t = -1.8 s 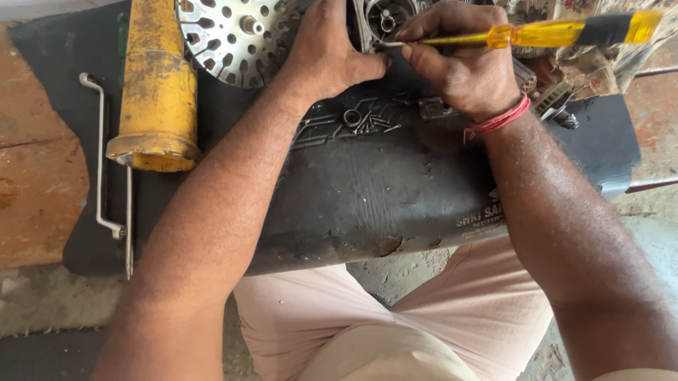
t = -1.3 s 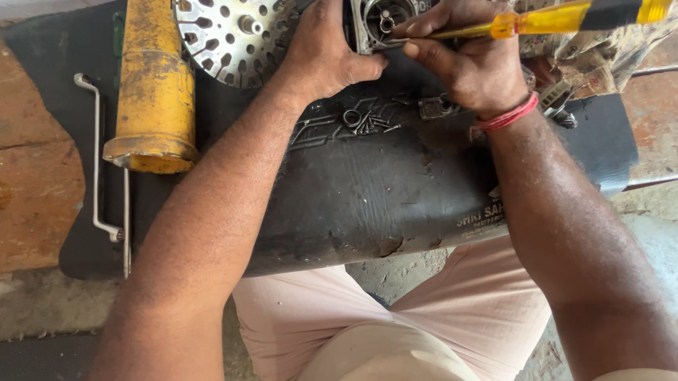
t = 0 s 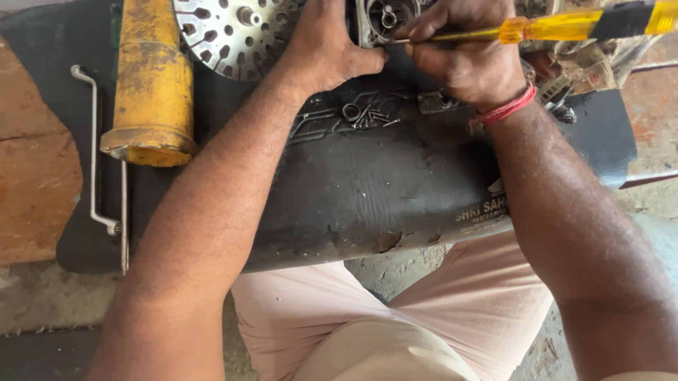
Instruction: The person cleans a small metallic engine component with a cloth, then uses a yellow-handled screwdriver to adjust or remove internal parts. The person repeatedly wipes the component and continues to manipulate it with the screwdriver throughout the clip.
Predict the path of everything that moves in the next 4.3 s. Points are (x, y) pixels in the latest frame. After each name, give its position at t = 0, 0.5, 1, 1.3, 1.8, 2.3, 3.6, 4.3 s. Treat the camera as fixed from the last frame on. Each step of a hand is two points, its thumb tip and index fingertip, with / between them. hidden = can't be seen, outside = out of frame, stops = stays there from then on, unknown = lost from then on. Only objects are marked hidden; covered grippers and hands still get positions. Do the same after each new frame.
yellow-handled screwdriver: (532, 30) (518, 29) (525, 29) (532, 16) (518, 29) (548, 10) (471, 38) (487, 13)
small round metal engine housing: (387, 18) (383, 15) (385, 16) (383, 14) (384, 18) (382, 16) (372, 28) (377, 29)
left hand: (379, 57)/outside (376, 58)/outside (377, 56)/outside (378, 57)/outside (376, 59)/outside (376, 60)/outside (362, 59)/outside (361, 63)/(358, 0)
right hand: (409, 37)/(415, 38) (405, 40)/(411, 35) (410, 42)/(415, 36) (410, 41)/(421, 34) (401, 46)/(408, 42) (434, 24)/(433, 20) (397, 44)/(398, 38) (396, 37)/(406, 33)

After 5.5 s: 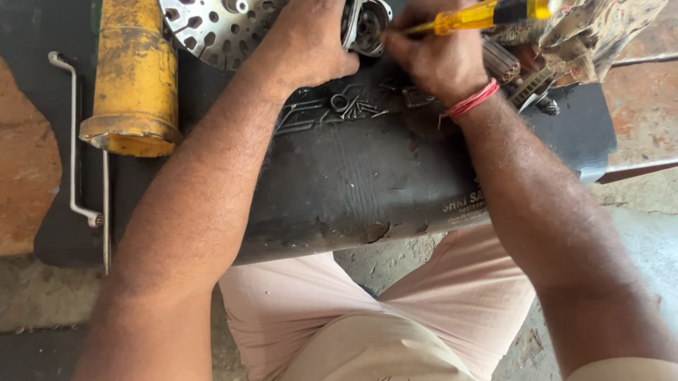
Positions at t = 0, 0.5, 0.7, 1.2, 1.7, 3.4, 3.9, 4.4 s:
yellow-handled screwdriver: (466, 19) (480, 29) (476, 26) (464, 35) (480, 11) (497, 12) (492, 8) (541, 25)
small round metal engine housing: (367, 25) (367, 25) (361, 36) (372, 37) (373, 40) hidden hidden (369, 42)
left hand: (355, 58)/outside (358, 54)/(353, 5) (352, 58)/(344, 11) outside/(369, 16) outside/(371, 20) unknown
right hand: (387, 34)/(396, 29) (397, 31)/(403, 18) (394, 40)/(399, 25) (390, 45)/(396, 36) (401, 34)/(406, 32) (408, 40)/(415, 34) (408, 26)/(412, 25) outside

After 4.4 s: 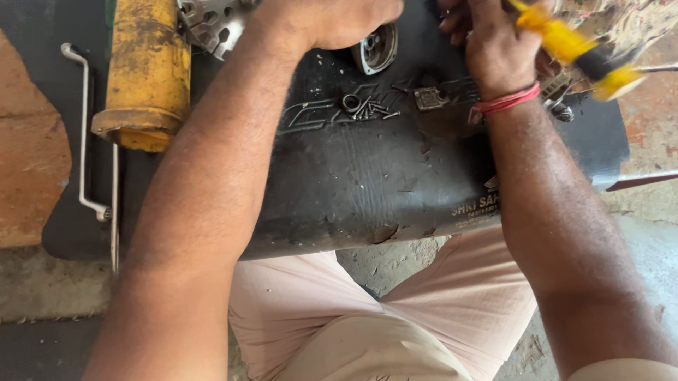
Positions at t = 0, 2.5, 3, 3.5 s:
yellow-handled screwdriver: (551, 32) (677, 65) (676, 86) (674, 112)
small round metal engine housing: (376, 44) (388, 5) stops
dirty patterned beige cloth: (604, 26) (604, 26) (576, 32) (541, 76)
left hand: outside/(376, 17) (391, 66)/outside unknown
right hand: outside outside (657, 32)/(676, 23) (450, 45)/(451, 33)

